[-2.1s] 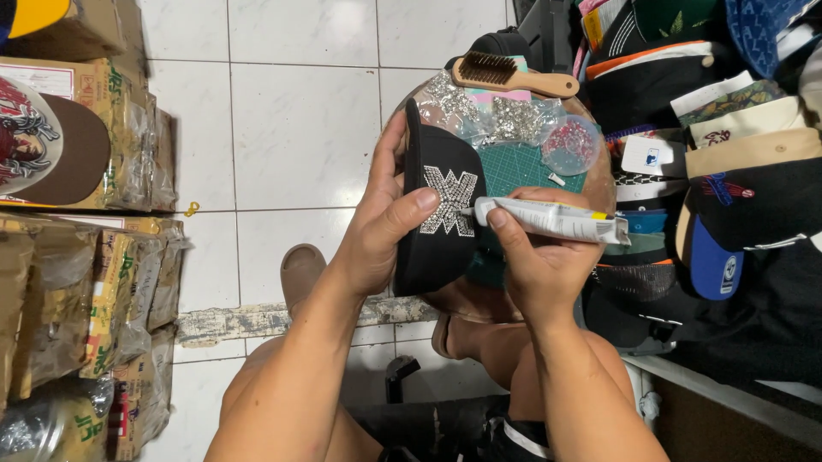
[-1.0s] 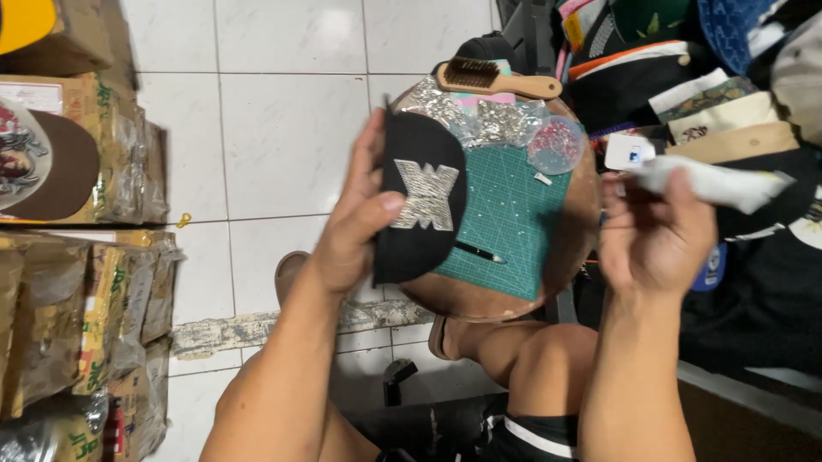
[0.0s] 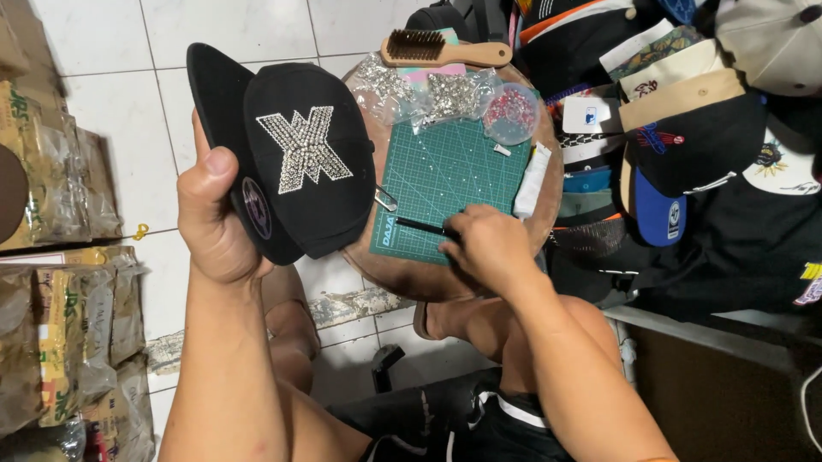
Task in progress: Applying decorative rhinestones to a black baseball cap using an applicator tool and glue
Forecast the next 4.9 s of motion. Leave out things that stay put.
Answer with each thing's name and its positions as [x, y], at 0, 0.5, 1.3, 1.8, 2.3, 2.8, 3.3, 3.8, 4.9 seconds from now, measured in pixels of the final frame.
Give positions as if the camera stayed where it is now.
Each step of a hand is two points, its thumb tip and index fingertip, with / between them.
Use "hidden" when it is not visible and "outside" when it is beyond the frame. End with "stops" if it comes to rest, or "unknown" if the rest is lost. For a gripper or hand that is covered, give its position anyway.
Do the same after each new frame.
black cap with rhinestone logo: [292, 157] [292, 155] [304, 150] [300, 151] [313, 152] [271, 146] [267, 140] [243, 145] [237, 151]
black rhinestone applicator pen: [430, 228] [541, 163] [504, 190] [491, 182] [513, 182] [529, 171] [532, 161] [406, 121] [406, 117]
left hand: [226, 158]/[236, 83] [234, 161]/[239, 77] [243, 157]/[257, 82] [239, 154]/[258, 86] [258, 156]/[273, 87] [193, 149]/[231, 80] [187, 146]/[222, 77] [179, 150]/[180, 64] [174, 156]/[170, 60]
right hand: [446, 246]/[451, 232] [515, 174]/[515, 165] [483, 190]/[487, 189] [486, 181]/[481, 186] [483, 186]/[499, 185] [502, 169]/[511, 162] [514, 149]/[509, 144] [404, 130]/[404, 132] [406, 124]/[409, 127]

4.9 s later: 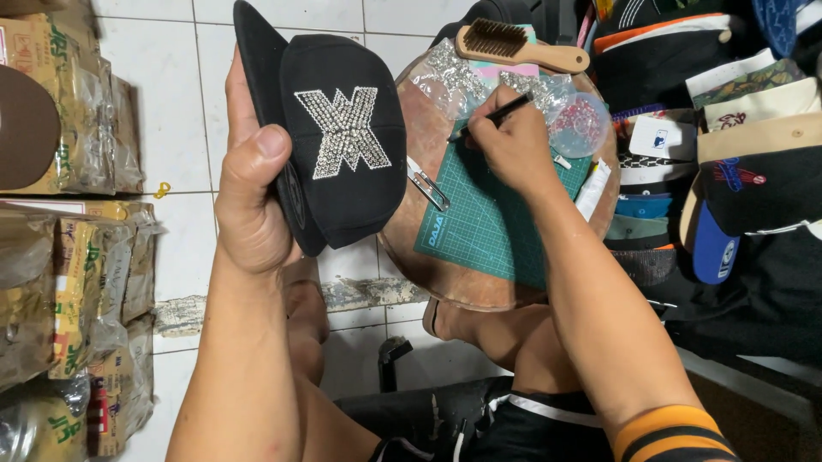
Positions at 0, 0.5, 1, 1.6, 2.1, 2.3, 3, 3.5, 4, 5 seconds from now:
black cap with rhinestone logo: [329, 133] [332, 135] [337, 134] [451, 181] [468, 195] stops
black rhinestone applicator pen: [492, 117] [475, 119] [504, 104] [600, 164] [590, 200] [579, 202] [562, 203] [567, 198] stops
left hand: [278, 135]/[268, 23] [282, 135]/[268, 23] [286, 135]/[271, 23] [433, 165]/[399, 83] [466, 179]/[426, 96] [467, 177]/[427, 95] [478, 182]/[426, 96] [484, 181]/[431, 95] stops
right hand: [475, 121]/[477, 125] [460, 126]/[469, 130] [489, 102]/[492, 107] [592, 160]/[581, 165] [554, 190]/[557, 196] [545, 190]/[551, 197] [529, 188]/[531, 198] [536, 185]/[538, 196] [540, 185]/[546, 194] [544, 183]/[546, 193]

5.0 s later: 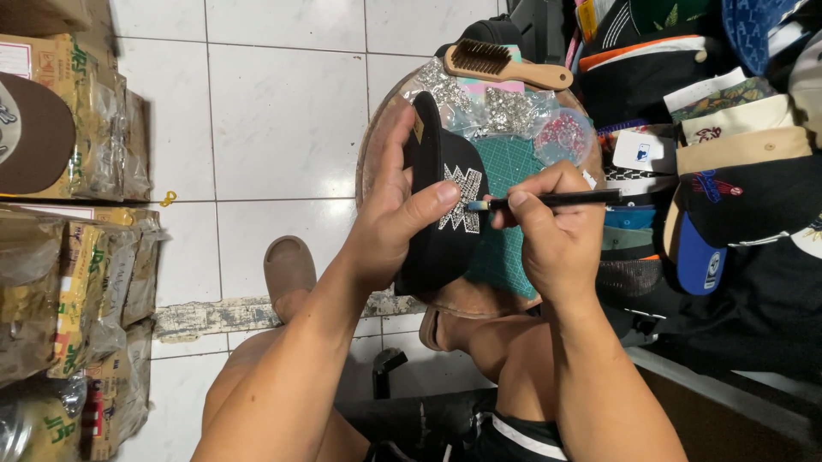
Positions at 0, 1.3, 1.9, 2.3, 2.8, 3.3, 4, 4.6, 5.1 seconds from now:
black cap with rhinestone logo: [442, 200] [440, 199] [440, 199] [441, 199] [387, 156] [398, 149] [395, 151] [404, 152] [405, 153]
black rhinestone applicator pen: [542, 200] [531, 212] [529, 220] [530, 219] [605, 211] [538, 210] [541, 203] [544, 219] [538, 220]
left hand: [449, 184]/[412, 108] [449, 184]/[412, 108] [446, 184]/[413, 107] [447, 183]/[413, 108] [356, 136]/[336, 59] [372, 125]/[344, 49] [371, 127]/[340, 52] [385, 133]/[349, 55] [387, 131]/[346, 57]
right hand: [515, 190]/[519, 200] [500, 198]/[497, 205] [500, 204]/[500, 209] [500, 206]/[500, 209] [592, 182]/[590, 177] [537, 206]/[536, 201] [517, 207]/[531, 205] [534, 219]/[527, 219] [528, 222]/[522, 223]

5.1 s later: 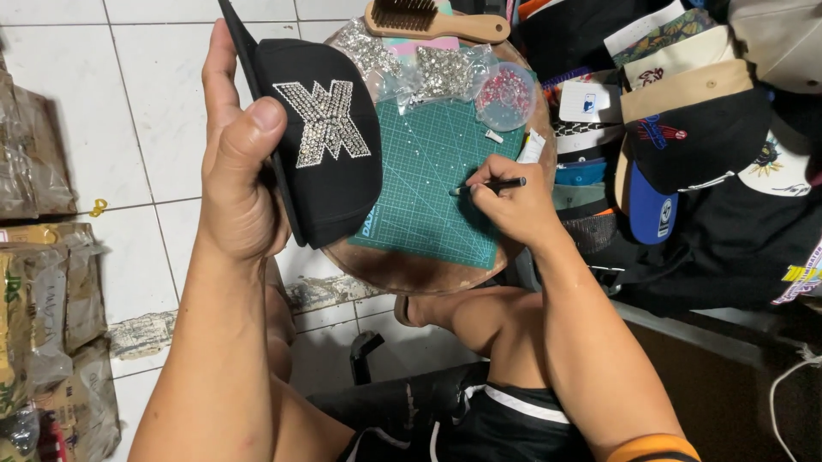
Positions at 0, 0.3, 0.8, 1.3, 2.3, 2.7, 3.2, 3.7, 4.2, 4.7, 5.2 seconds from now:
black cap with rhinestone logo: [315, 131] [318, 132] [392, 183] [404, 187] [380, 172] [361, 163] [351, 159] [350, 158] [352, 156] [344, 155] [342, 154]
black rhinestone applicator pen: [489, 186] [508, 178] [535, 188] [513, 206] [553, 163] [519, 164] [502, 160] [501, 164] [527, 165] [553, 151] [489, 193]
left hand: [270, 108]/[230, 22] [276, 113]/[239, 23] [394, 158]/[357, 74] [411, 166]/[376, 85] [382, 154]/[338, 66] [338, 141]/[302, 60] [322, 134]/[289, 56] [319, 133]/[288, 53] [322, 134]/[291, 54] [307, 133]/[282, 50] [297, 129]/[283, 53]
right hand: [479, 189]/[474, 191] [497, 172]/[492, 177] [524, 187]/[507, 180] [484, 199]/[477, 197] [537, 164]/[528, 159] [506, 166]/[504, 164] [487, 159]/[487, 160] [489, 163]/[485, 166] [530, 161]/[520, 163] [530, 151]/[530, 145] [482, 202]/[482, 180]

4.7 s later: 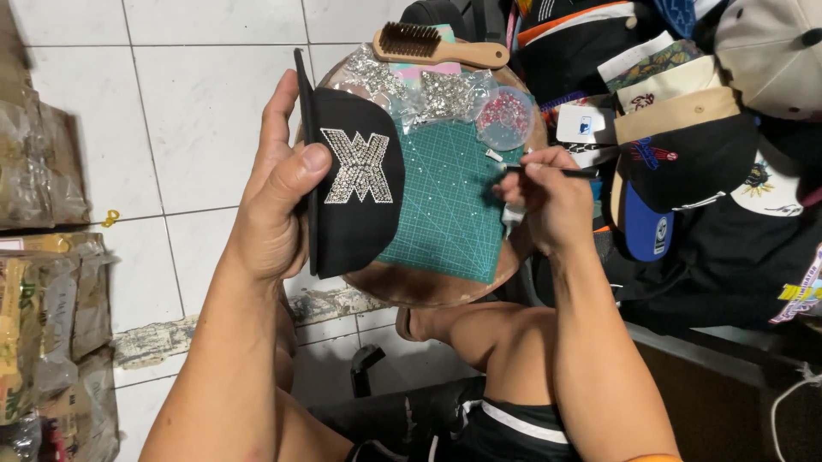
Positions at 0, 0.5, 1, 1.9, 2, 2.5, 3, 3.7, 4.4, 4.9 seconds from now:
black cap with rhinestone logo: [351, 172] [349, 171] [345, 173] [346, 172] [348, 171] [343, 173] [336, 170] [317, 166] [314, 169] [323, 169]
black rhinestone applicator pen: [550, 171] [489, 210] [525, 182] [532, 186] [509, 198] [476, 198] [510, 185] [465, 161] [459, 165] [480, 155]
left hand: [318, 152]/[296, 76] [308, 149]/[297, 78] [304, 148]/[292, 76] [305, 151]/[303, 70] [309, 151]/[300, 70] [304, 155]/[287, 76] [297, 151]/[278, 71] [269, 148]/[256, 68] [272, 151]/[257, 74] [284, 153]/[263, 75]
right hand: [528, 170]/[528, 165] [483, 218]/[482, 197] [495, 188]/[505, 184] [500, 184]/[503, 172] [484, 202]/[486, 187] [474, 211]/[465, 201] [476, 194]/[490, 183] [452, 158]/[452, 162] [447, 167]/[444, 172] [470, 147]/[472, 151]

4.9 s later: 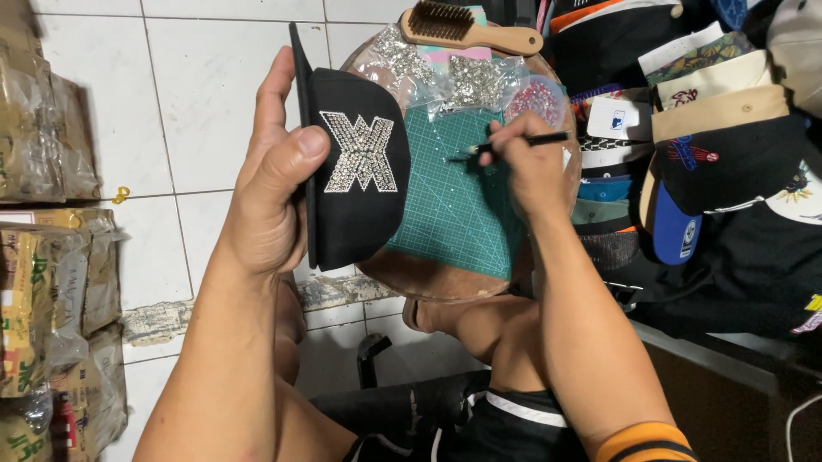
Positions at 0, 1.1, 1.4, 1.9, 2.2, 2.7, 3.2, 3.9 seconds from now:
black cap with rhinestone logo: [353, 157] [398, 183] stops
black rhinestone applicator pen: [509, 148] [503, 200] [496, 203] [496, 206] [498, 204] [495, 207] stops
left hand: [318, 139]/[292, 54] [399, 167]/[368, 80] [403, 170]/[363, 80] [414, 174]/[364, 80] [416, 174]/[366, 80] [413, 175]/[364, 80] [415, 174]/[366, 80] [415, 174]/[372, 85]
right hand: [498, 138]/[501, 143] [472, 193]/[469, 194] [462, 193]/[460, 193] [457, 198]/[455, 195] [463, 194]/[461, 195] [455, 195]/[453, 196] stops

